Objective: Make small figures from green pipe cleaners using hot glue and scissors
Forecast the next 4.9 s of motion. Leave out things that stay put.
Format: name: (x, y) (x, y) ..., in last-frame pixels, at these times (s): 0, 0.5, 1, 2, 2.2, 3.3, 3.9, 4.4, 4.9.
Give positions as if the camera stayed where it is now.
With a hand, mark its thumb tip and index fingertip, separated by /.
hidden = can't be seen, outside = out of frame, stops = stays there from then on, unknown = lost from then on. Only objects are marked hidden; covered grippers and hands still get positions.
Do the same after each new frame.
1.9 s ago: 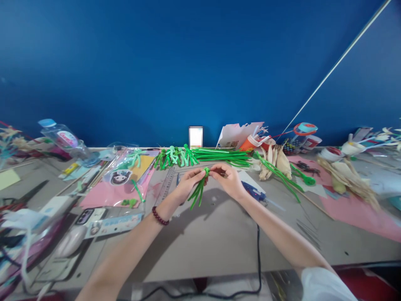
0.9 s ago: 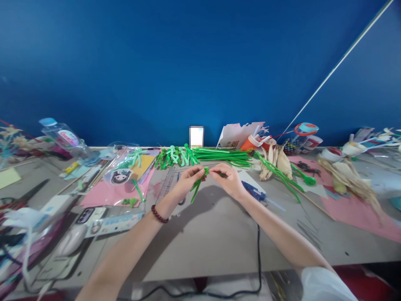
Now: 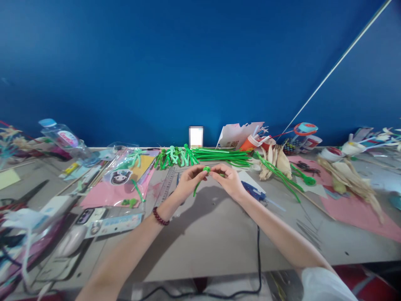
left hand: (208, 172)/(208, 170) (207, 172)/(208, 179) (208, 170)/(209, 180) (204, 168)/(206, 184) (206, 170)/(208, 184) (205, 173)/(206, 183) (209, 179)/(202, 187) (208, 176)/(202, 187) (206, 174)/(205, 184)

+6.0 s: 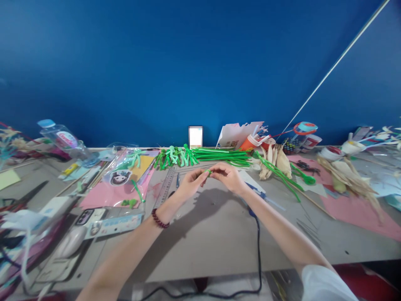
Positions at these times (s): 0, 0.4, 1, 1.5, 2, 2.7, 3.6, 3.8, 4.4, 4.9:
green pipe cleaner bundle with coiled head: (205, 177) (203, 181) (206, 176) (206, 174) (200, 185) (207, 174) (198, 185) stops
left hand: (209, 171)/(206, 182) (207, 170)/(208, 182) (207, 171)/(207, 176) (209, 175)/(208, 173) (210, 175)/(206, 185) (210, 176)/(210, 178) (210, 173)/(206, 185) stops

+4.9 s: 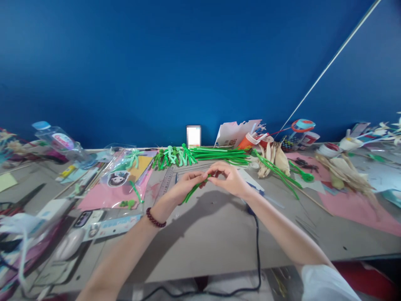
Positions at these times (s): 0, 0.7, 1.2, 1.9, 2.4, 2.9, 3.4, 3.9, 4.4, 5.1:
green pipe cleaner bundle with coiled head: (197, 186) (196, 190) (190, 195) (192, 187) (191, 194) (193, 196) (191, 197) (191, 197) (193, 200) (193, 202)
left hand: (208, 175)/(206, 184) (203, 181)/(203, 176) (199, 186)/(199, 180) (197, 188)/(199, 182) (199, 186)/(199, 180) (197, 184)/(199, 179) (199, 185)/(197, 180) (199, 185)/(197, 182) (197, 184)/(197, 182) (197, 188)/(198, 185)
right hand: (210, 178)/(206, 175) (205, 181)/(201, 179) (203, 183)/(200, 183) (203, 184)/(202, 186) (204, 183)/(204, 184) (202, 182)/(202, 185) (201, 183)/(201, 186) (201, 183)/(200, 186) (241, 179)/(244, 183) (254, 199)/(259, 212)

